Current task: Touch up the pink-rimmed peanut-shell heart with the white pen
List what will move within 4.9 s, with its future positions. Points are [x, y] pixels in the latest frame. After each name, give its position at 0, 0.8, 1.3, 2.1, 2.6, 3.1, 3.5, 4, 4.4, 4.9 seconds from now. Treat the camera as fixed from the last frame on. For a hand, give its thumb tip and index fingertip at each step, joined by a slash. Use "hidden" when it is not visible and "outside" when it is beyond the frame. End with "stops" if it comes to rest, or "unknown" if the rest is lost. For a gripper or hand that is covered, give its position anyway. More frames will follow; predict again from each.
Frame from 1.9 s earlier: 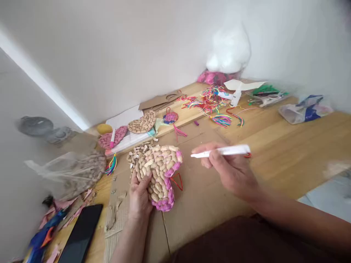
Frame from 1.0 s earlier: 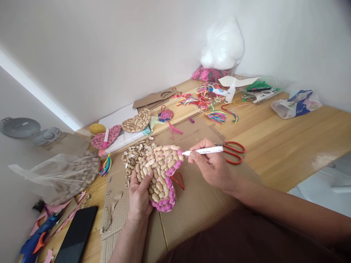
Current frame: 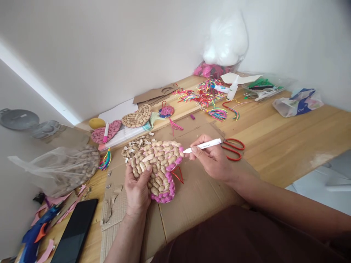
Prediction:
white pen: [202, 146] [202, 149] [203, 147] [201, 155] [200, 156] [198, 160] [201, 155] [201, 153] [203, 148] [198, 162]
right hand: [194, 148]/[194, 150] [194, 151]/[193, 155] [194, 148]/[195, 152] [191, 155]/[191, 156] [192, 157]/[190, 157] [190, 159]/[189, 158] [192, 155]/[191, 156] [193, 153]/[192, 156] [194, 150]/[194, 153] [189, 162]/[186, 162]

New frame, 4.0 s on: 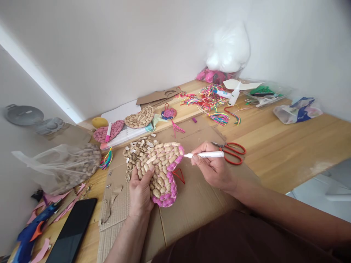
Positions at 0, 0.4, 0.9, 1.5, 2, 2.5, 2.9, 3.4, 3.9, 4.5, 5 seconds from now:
pink-rimmed peanut-shell heart: [161, 170] [162, 171] [162, 171] [161, 171] [167, 178] [159, 175] [171, 187] [170, 182] [170, 177] [168, 175] [168, 174]
white pen: [204, 155] [205, 151] [200, 165] [197, 163] [202, 149] [207, 143] [204, 145] [202, 147] [205, 145] [202, 164] [202, 162]
left hand: [153, 166]/[145, 158] [154, 165]/[146, 158] [153, 165]/[146, 159] [154, 166]/[144, 158] [162, 168]/[152, 159] [147, 168]/[142, 154] [165, 178]/[162, 161] [164, 172]/[158, 158] [165, 172]/[156, 158] stops
right hand: [196, 155]/[194, 158] [197, 152]/[196, 155] [191, 164]/[189, 163] [191, 163]/[188, 164] [194, 152]/[196, 155] [197, 142]/[202, 146] [195, 144]/[199, 148] [194, 147]/[197, 151] [198, 145]/[201, 148] [195, 167]/[196, 169] [196, 165]/[197, 168]

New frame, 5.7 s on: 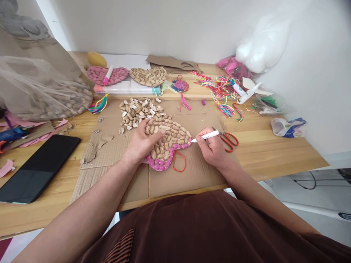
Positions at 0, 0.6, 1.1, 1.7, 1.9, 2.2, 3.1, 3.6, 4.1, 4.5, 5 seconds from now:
white pen: [205, 137] [205, 136] [206, 136] [203, 137] [200, 135] [201, 134] [191, 130] [192, 131] [189, 129] [191, 131] [209, 139]
right hand: [198, 137]/[198, 141] [198, 135]/[198, 141] [198, 135]/[199, 140] [195, 138]/[195, 141] [193, 139]/[192, 139] [194, 136]/[193, 140] [185, 136]/[189, 139] [187, 135]/[188, 138] [184, 135]/[187, 139] [185, 137]/[188, 139] [200, 138]/[202, 140]

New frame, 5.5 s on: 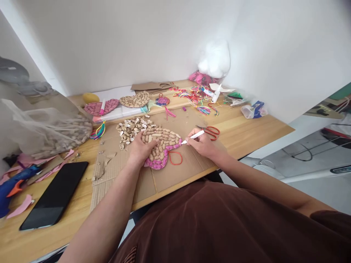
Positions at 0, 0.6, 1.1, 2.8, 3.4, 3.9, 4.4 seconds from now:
white pen: [192, 137] [193, 136] [194, 137] [191, 143] [180, 146] [181, 133] [166, 142]
right hand: [187, 139]/[190, 140] [187, 138]/[190, 140] [187, 139]/[191, 141] [185, 144]/[187, 146] [178, 145]/[179, 146] [177, 138]/[179, 139] [171, 147]/[168, 143]

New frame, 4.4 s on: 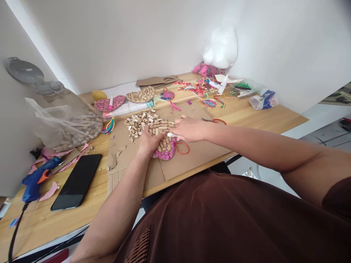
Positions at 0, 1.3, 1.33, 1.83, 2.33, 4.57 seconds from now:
pink-rimmed peanut-shell heart: [164, 139] [166, 138] [166, 138] [171, 143] [165, 155] [165, 155]
white pen: [173, 135] [182, 122] [184, 120] [202, 113] [202, 113] [203, 115]
left hand: [164, 133]/[156, 125] [165, 133]/[156, 126] [165, 133]/[156, 126] [159, 134]/[161, 134] [152, 151]/[147, 149] unknown
right hand: [177, 139]/[174, 136] [180, 129]/[183, 129] [181, 126]/[184, 127] [194, 109]/[194, 114] [194, 112]/[194, 117] [196, 117]/[194, 118]

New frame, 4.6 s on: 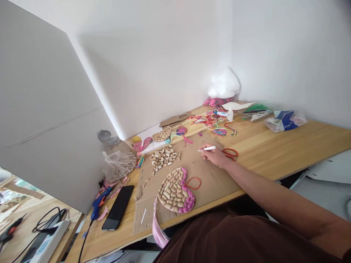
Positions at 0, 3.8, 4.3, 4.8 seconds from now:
white pen: [207, 149] hidden hidden [198, 173]

